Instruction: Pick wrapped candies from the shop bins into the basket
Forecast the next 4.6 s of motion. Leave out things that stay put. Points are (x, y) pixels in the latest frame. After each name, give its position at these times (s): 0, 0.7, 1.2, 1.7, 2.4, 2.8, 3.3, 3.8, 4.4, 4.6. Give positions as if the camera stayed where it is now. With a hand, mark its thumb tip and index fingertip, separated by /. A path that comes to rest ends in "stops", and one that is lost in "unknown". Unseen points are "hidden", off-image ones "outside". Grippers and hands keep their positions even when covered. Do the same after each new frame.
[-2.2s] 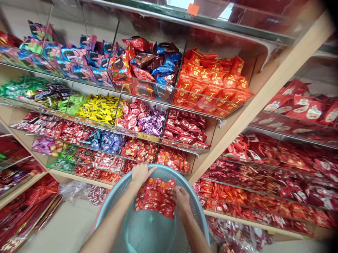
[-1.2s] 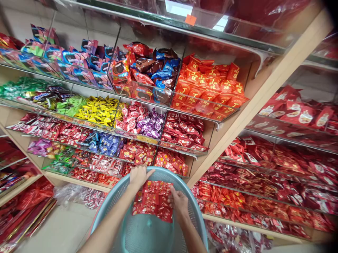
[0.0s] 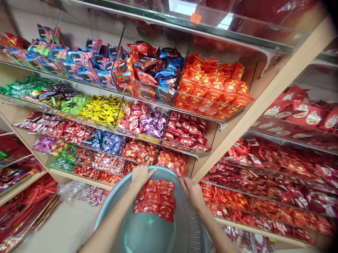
red wrapped candy: hidden hidden hidden hidden hidden hidden hidden (180, 166) (157, 180) (154, 179)
right hand: (182, 181)/(180, 181) (177, 204)/(176, 205) (176, 204)/(176, 205) (170, 207)/(175, 202) (179, 165)/(185, 166) (180, 163)/(185, 165) (181, 165)/(185, 164) (180, 163)/(181, 163) (158, 185)/(156, 175) (155, 185)/(153, 175)

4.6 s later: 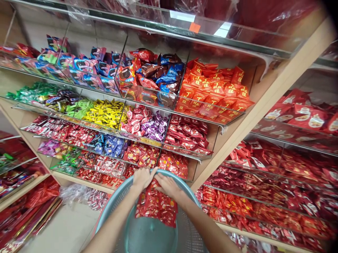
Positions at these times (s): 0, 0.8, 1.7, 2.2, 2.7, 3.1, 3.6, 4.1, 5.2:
red wrapped candy: hidden hidden (181, 165) (164, 190) (156, 196) (156, 198) hidden hidden hidden
right hand: (157, 189)/(154, 179) (175, 167)/(178, 163) (178, 168)/(185, 158) (162, 193)/(163, 184) (151, 205)/(151, 195) (153, 205)/(153, 195) (164, 185)/(164, 182) (185, 170)/(184, 165) (184, 168)/(184, 157)

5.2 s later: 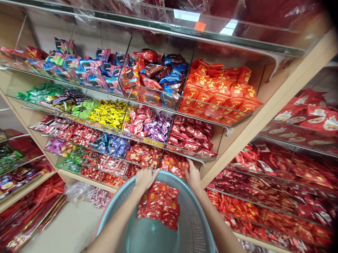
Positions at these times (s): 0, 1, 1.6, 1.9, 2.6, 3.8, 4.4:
red wrapped candy: (185, 166) (174, 186) (171, 188) (171, 189) hidden hidden hidden
right hand: (187, 169)/(187, 158) (179, 183)/(182, 181) (177, 185)/(181, 179) (178, 183)/(181, 178) (186, 169)/(180, 161) (174, 203)/(166, 193) (172, 206)/(169, 194)

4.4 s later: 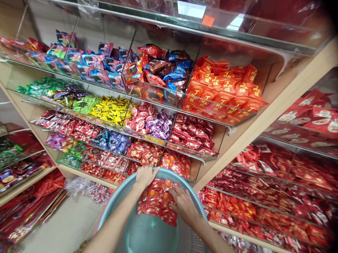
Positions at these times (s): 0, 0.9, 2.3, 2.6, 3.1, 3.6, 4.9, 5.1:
red wrapped candy: hidden (178, 168) (166, 182) (163, 181) hidden hidden hidden hidden
red wrapped candy: hidden hidden hidden hidden hidden (174, 164) (158, 190) (157, 192)
right hand: (172, 203)/(169, 191) (178, 167)/(178, 168) (168, 177)/(170, 180) (166, 177)/(166, 178) (174, 163)/(179, 160) (174, 164)/(179, 164) (161, 201)/(154, 188) (160, 200)/(154, 189)

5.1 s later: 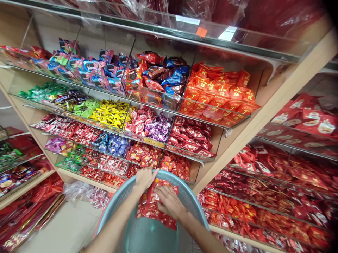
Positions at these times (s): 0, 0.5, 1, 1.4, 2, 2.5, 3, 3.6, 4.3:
red wrapped candy: hidden hidden hidden hidden hidden hidden (183, 171) (178, 180) (177, 186)
right hand: (160, 202)/(154, 191) (171, 196)/(167, 188) (195, 209)/(196, 197) (195, 198)/(193, 187) (185, 177)/(180, 171) (181, 176)/(180, 168) (184, 170)/(182, 170) (183, 177)/(183, 179) (180, 185)/(183, 193)

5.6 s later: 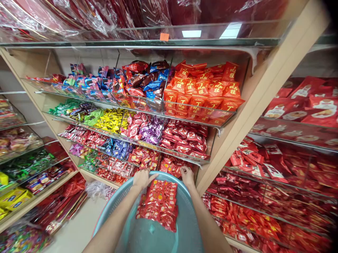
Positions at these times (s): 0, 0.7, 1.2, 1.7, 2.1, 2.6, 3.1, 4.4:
red wrapped candy: (180, 170) (172, 178) (168, 196) (168, 199) (168, 200) hidden hidden hidden
red wrapped candy: hidden hidden hidden hidden hidden hidden (171, 169) (162, 183)
right hand: (182, 168)/(180, 169) (180, 191)/(175, 184) (172, 206)/(165, 202) unknown

